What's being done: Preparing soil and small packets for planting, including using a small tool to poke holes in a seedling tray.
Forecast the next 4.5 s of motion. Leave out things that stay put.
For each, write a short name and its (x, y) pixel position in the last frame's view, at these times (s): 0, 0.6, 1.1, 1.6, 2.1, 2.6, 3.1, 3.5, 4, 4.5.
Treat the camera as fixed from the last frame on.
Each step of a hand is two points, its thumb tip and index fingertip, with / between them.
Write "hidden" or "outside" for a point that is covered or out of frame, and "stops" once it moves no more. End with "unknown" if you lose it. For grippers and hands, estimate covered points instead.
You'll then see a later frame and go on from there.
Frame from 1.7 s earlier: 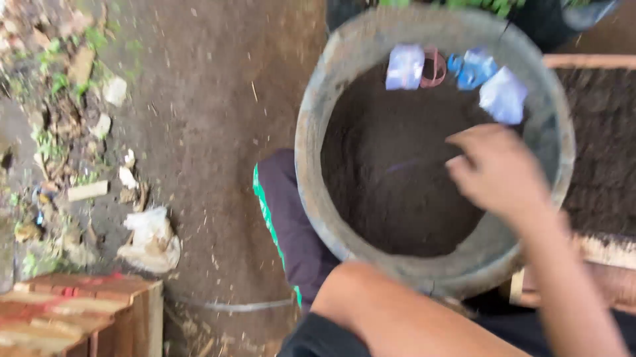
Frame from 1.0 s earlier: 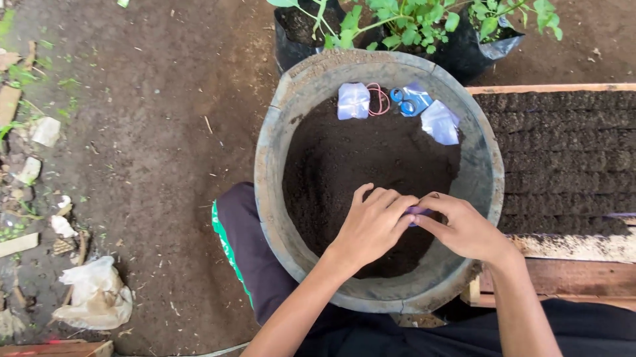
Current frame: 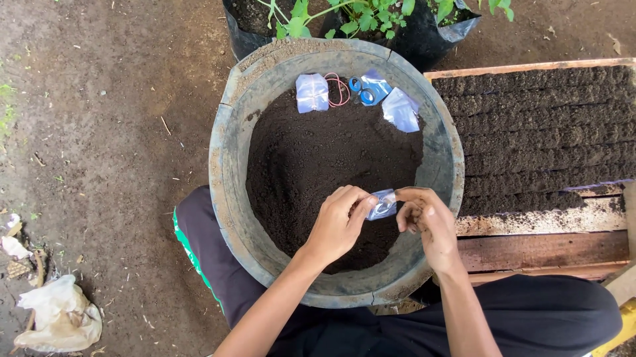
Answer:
small clear plastic sleeve: (382, 205) (363, 209) (366, 203) (349, 196) (343, 194) (332, 187) (354, 199) (358, 200) stops
left hand: (373, 197)/(371, 207) (377, 209)/(374, 198) (350, 200)/(357, 195) (351, 197)/(340, 193) (355, 195)/(338, 193) (352, 190)/(334, 186) (366, 207)/(354, 198) (370, 212)/(360, 201) (378, 218)/(366, 201) (374, 221)/(366, 198)
right hand: (435, 204)/(399, 195) (409, 210)/(372, 205) (402, 207)/(363, 204) (370, 194)/(392, 208) (332, 240)/(351, 243) (343, 223)/(343, 233) (404, 119)/(405, 166) (383, 117)/(380, 169) (374, 124)/(374, 177) (373, 123)/(371, 179)

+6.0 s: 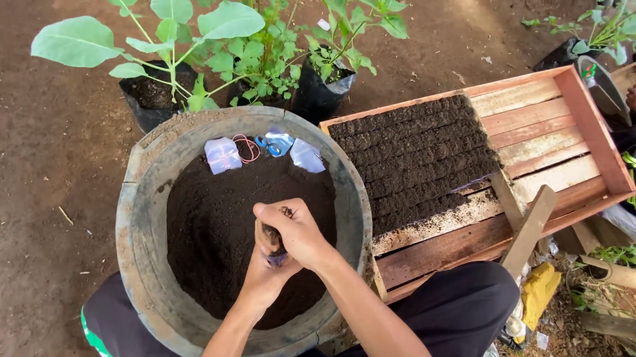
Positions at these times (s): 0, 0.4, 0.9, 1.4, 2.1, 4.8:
small clear plastic sleeve: (274, 257) (259, 245) (243, 243) (243, 238) (264, 244) (475, 193)
left hand: (309, 253)/(300, 235) (249, 226)/(261, 235) (202, 229)/(240, 229) (197, 231)/(236, 227) (221, 222)/(259, 228) unknown
right hand: (258, 204)/(276, 246) (304, 193)/(316, 205) (248, 231)/(282, 219) (259, 217)/(260, 231) (269, 175)/(268, 222) (485, 184)/(470, 195)

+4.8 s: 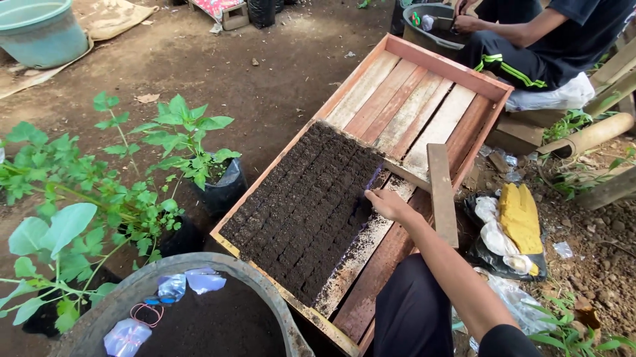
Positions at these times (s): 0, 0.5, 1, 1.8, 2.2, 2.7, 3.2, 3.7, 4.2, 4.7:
flat wooden slat: (442, 195) (441, 190) (433, 176) (363, 237) (361, 230) (359, 231) (361, 231) (361, 231) (351, 245) (430, 207)
right hand: (364, 192)/(368, 201) (404, 187)/(411, 184) (427, 188)/(440, 187) (351, 249)/(368, 240) (342, 255)/(358, 242) (335, 264)/(353, 249) (335, 261)/(357, 247) (335, 266)/(353, 247) (337, 259)/(357, 253) (433, 229)/(437, 223)

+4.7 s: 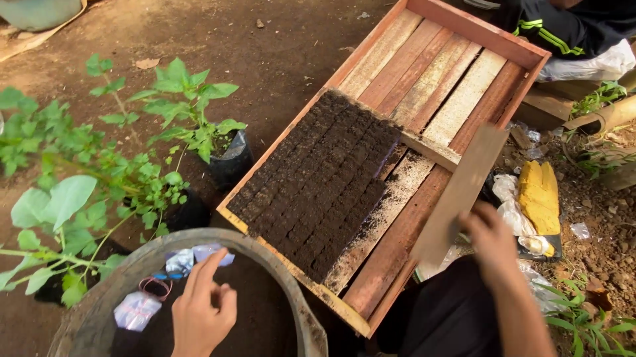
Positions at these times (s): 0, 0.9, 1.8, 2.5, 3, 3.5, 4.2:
flat wooden slat: (460, 195) (424, 222) stops
small clear plastic sleeve: hidden hidden (178, 290) outside (253, 356) outside outside
small clear plastic sleeve: hidden hidden hidden hidden hidden (181, 278) (189, 351)
left hand: (226, 286)/(229, 252) outside/(141, 353) outside/(130, 356) outside outside/(239, 346) (204, 351)/(193, 343) (186, 356)/(186, 348)
right hand: (456, 217)/(460, 210) (251, 239)/(249, 230) (189, 288)/(193, 287) outside (216, 281)/(215, 268) (191, 267)/(196, 260) (201, 340)/(202, 324)

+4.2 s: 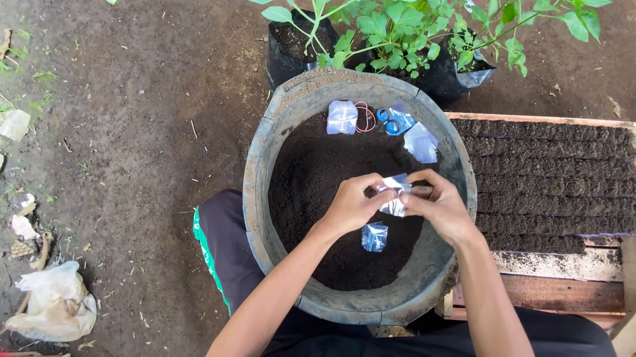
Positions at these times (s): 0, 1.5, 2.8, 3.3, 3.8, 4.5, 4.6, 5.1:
small clear plastic sleeve: (394, 194) (376, 235) stops
small clear plastic sleeve: hidden (420, 146) (382, 162) (392, 177) (405, 188) (394, 194) (393, 198) (394, 202)
left hand: (394, 196)/(392, 190) (391, 192)/(384, 173) (379, 169)/(368, 183) (388, 179)/(387, 180) (396, 184)/(399, 187) (400, 198)/(399, 191) (398, 197)/(398, 192) (379, 210)/(392, 188)
right hand: (401, 196)/(406, 186) (421, 154)/(433, 154) (429, 153)/(438, 139) (395, 176)/(393, 179) (463, 179)/(429, 172) (429, 197)/(407, 189) (425, 198)/(403, 197) (438, 207)/(394, 198)

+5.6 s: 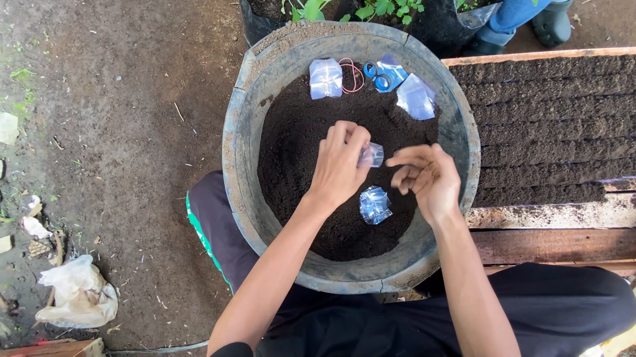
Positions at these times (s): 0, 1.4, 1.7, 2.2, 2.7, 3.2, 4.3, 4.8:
small clear plastic sleeve: (371, 155) (348, 138) (378, 163) (383, 171) (383, 173) (386, 174) (330, 137) (337, 135)
left hand: (366, 157)/(365, 150) (369, 143)/(361, 129) (385, 170)/(384, 157) (394, 179)/(395, 164) (392, 181)/(391, 166) (393, 183)/(393, 168) (315, 110)/(338, 123) (305, 113)/(338, 125)
right hand: (430, 146)/(389, 151) (389, 141)/(390, 159) (434, 82)/(424, 124) (424, 88)/(412, 141) (429, 93)/(413, 145) (439, 99)/(421, 151) (308, 184)/(315, 164) (310, 227)/(314, 226)

